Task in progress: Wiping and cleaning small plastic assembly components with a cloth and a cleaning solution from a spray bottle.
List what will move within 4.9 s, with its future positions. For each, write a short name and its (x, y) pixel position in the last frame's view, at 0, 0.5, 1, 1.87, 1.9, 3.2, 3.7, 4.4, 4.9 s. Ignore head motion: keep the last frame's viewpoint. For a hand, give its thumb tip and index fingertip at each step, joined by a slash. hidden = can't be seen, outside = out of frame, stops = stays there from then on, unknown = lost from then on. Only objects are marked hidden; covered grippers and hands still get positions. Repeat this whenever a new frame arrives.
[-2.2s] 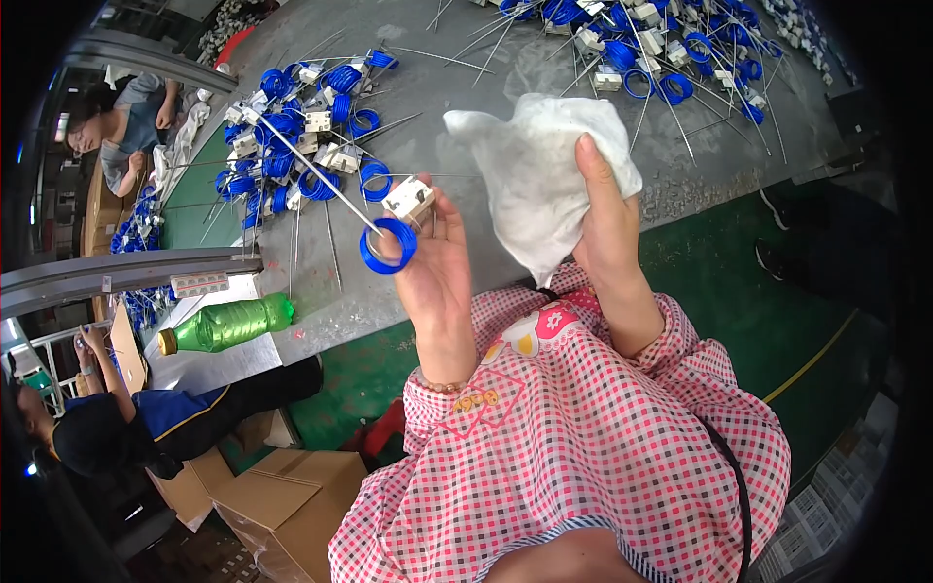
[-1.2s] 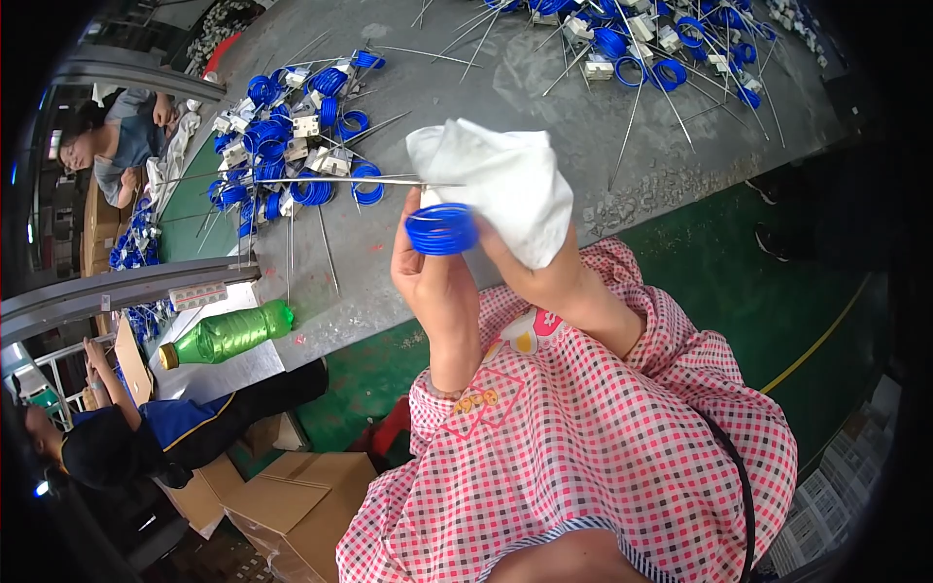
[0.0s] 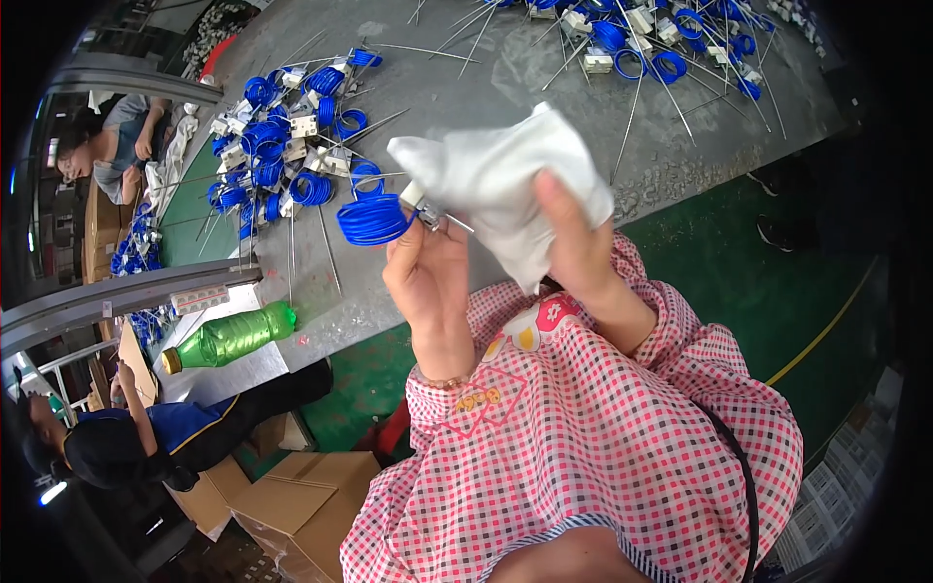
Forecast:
white cleaning cloth: (503, 182) (537, 186) (515, 189) (538, 189) (535, 192) (498, 188) (553, 161) (559, 161) (514, 198)
white component with blue coil and metal probe: (399, 211) (386, 203) (416, 233) (506, 284) (504, 287) (460, 281) (522, 245) (524, 249) (481, 281)
left hand: (411, 220)/(403, 182) (388, 219)/(392, 181) (429, 236)/(412, 193) (476, 291)/(477, 291) (481, 296)/(480, 296) (455, 288)/(478, 301) (507, 267)/(543, 266) (513, 269)/(548, 267) (473, 302)/(497, 299)
right hand: (542, 178)/(522, 146) (553, 191)/(541, 149) (515, 224)/(500, 189) (549, 229)/(535, 170) (545, 229)/(532, 169) (511, 228)/(488, 138) (544, 224)/(520, 112) (565, 219)/(543, 113) (512, 252)/(488, 143)

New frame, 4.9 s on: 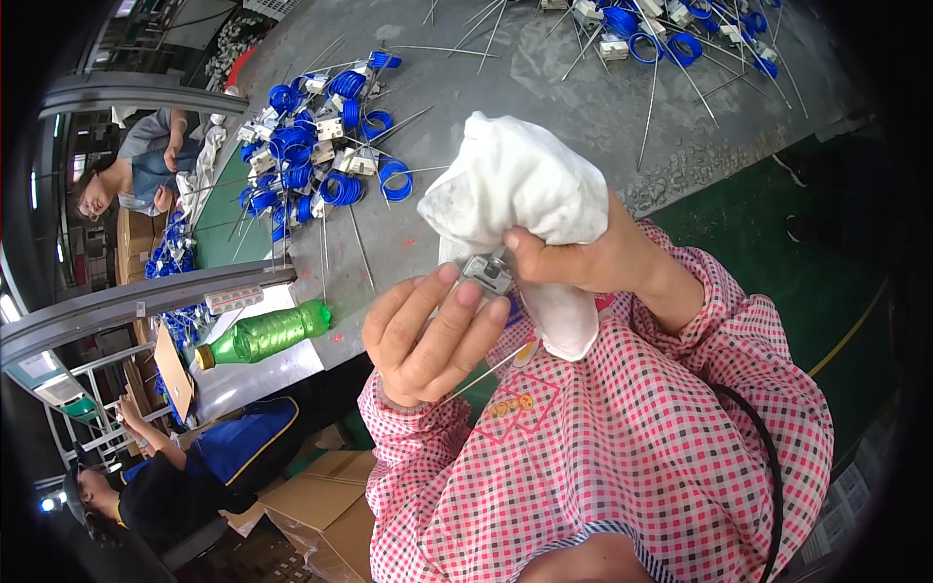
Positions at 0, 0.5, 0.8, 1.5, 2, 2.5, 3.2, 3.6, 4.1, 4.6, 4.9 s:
white cleaning cloth: (518, 197) (507, 196) (516, 197) (505, 198) (499, 203) (473, 186) (482, 201) (484, 199) (485, 195) (495, 197) (493, 195)
white component with blue coil and metal probe: (490, 281) (487, 281) (490, 284) (485, 277) (481, 280) (452, 264) (451, 261) (447, 272) (445, 271) (452, 271) (453, 274)
left hand: (484, 303)/(504, 299) (482, 304)/(504, 300) (483, 308)/(503, 302) (479, 301)/(497, 293) (473, 300)/(490, 293) (443, 285)/(458, 271) (443, 286)/(454, 276) (441, 288)/(448, 282) (438, 285)/(448, 281) (444, 288)/(456, 282) (449, 291)/(457, 288)
right hand: (518, 251)/(488, 143) (510, 255)/(480, 163) (516, 242)/(484, 147) (511, 248)/(485, 158) (508, 242)/(480, 163) (479, 226)/(466, 141) (470, 214)/(463, 188) (470, 224)/(458, 154) (471, 228)/(455, 178) (479, 233)/(465, 162) (478, 237)/(463, 155)

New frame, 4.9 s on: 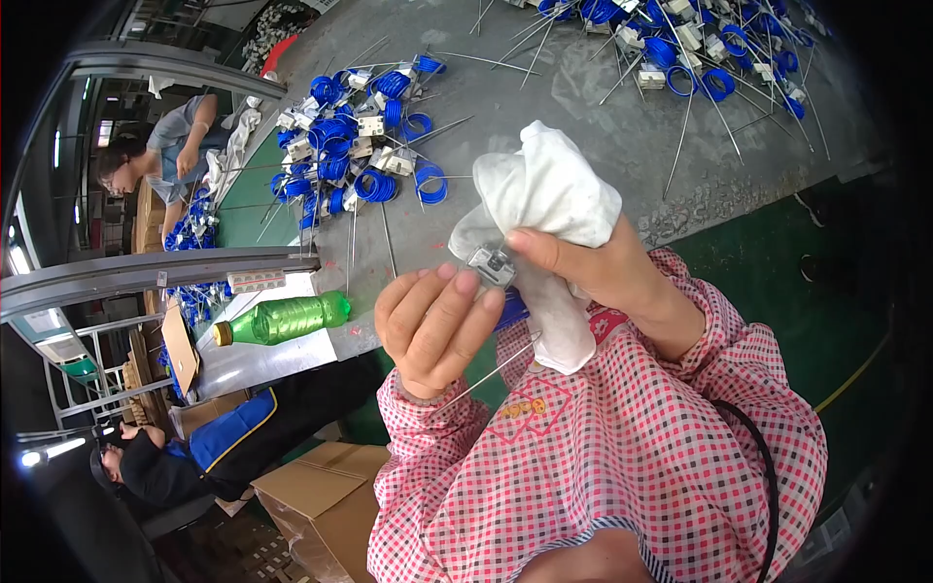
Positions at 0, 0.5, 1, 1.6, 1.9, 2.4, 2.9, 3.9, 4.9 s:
white cleaning cloth: (541, 207) (539, 209) (544, 208) (543, 209) (542, 209) (544, 205) (539, 180) (533, 213) (535, 199)
white component with blue coil and metal probe: (496, 277) (492, 275) (493, 276) (497, 271) (494, 270) (493, 269) (479, 262) (490, 278) (497, 269)
left hand: (488, 293)/(500, 290) (483, 288)/(493, 284) (482, 285)/(492, 284) (488, 282)/(501, 278) (487, 280)/(499, 276) (479, 278)/(494, 274) (465, 268)/(477, 264) (473, 274)/(485, 269) (475, 267)/(485, 256)
right hand: (524, 244)/(515, 166) (526, 234)/(519, 157) (538, 235)/(525, 156) (533, 233)/(522, 160) (531, 230)/(523, 152) (533, 225)/(524, 153) (533, 218)/(522, 163) (531, 229)/(499, 164) (527, 236)/(499, 165)

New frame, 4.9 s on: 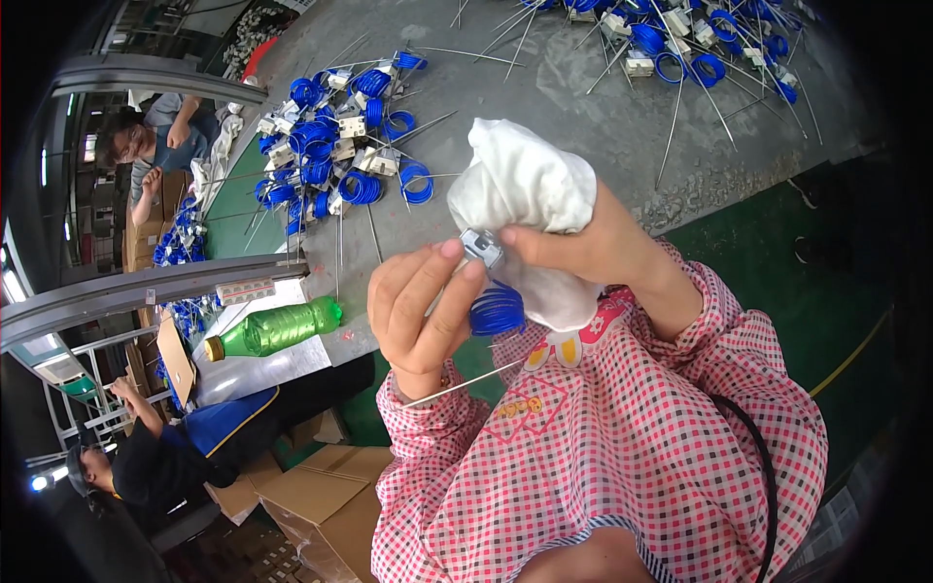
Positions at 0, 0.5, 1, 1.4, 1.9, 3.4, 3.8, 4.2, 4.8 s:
white cleaning cloth: (525, 197) (577, 88) (622, 29) (532, 48) (486, 77) (486, 28) (468, 22) (558, 164) (559, 157)
white component with blue coil and metal probe: (487, 273) (266, 144) (284, 109) hidden hidden hidden hidden hidden hidden
left hand: (464, 271)/(474, 261) (277, 142)/(220, 137) (291, 128)/(283, 105) (434, 138)/(388, 64) (418, 84)/(413, 71) (383, 84)/(363, 78) (363, 52)/(346, 35) (495, 257)/(487, 227) (484, 171)/(475, 136)
right hand: (518, 237)/(485, 163) (639, 52)/(588, 39) (706, 21)/outside (605, 19)/(531, 20) (587, 15)/(490, 10) outside outside (699, 128)/(686, 133) (630, 102)/(634, 97)

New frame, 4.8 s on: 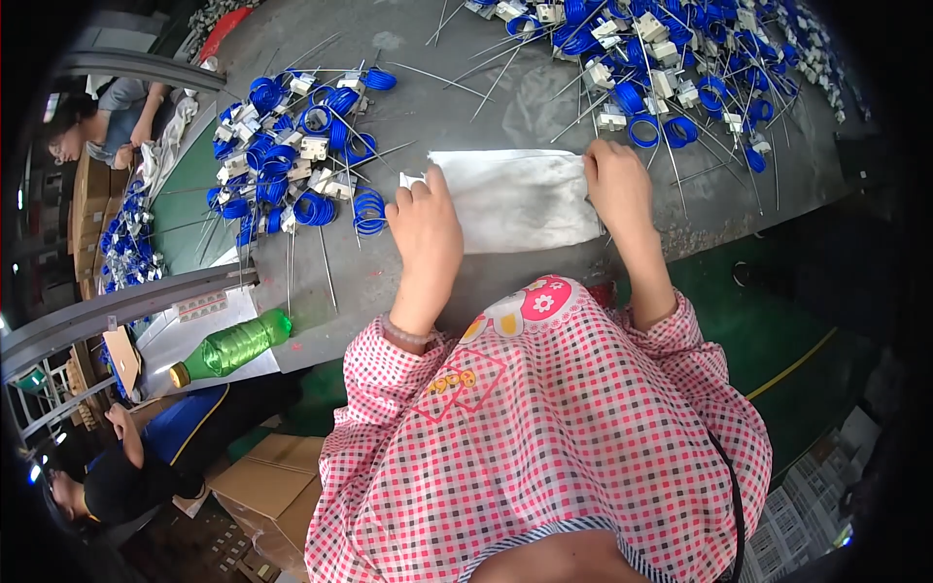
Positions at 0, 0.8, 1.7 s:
white cleaning cloth: (513, 200) (594, 191) (583, 179)
left hand: (438, 205)/(433, 168) (543, 228)/(550, 188) outside
right hand: (593, 154)/(598, 149) (647, 210)/(620, 174) (608, 167)/(585, 148)

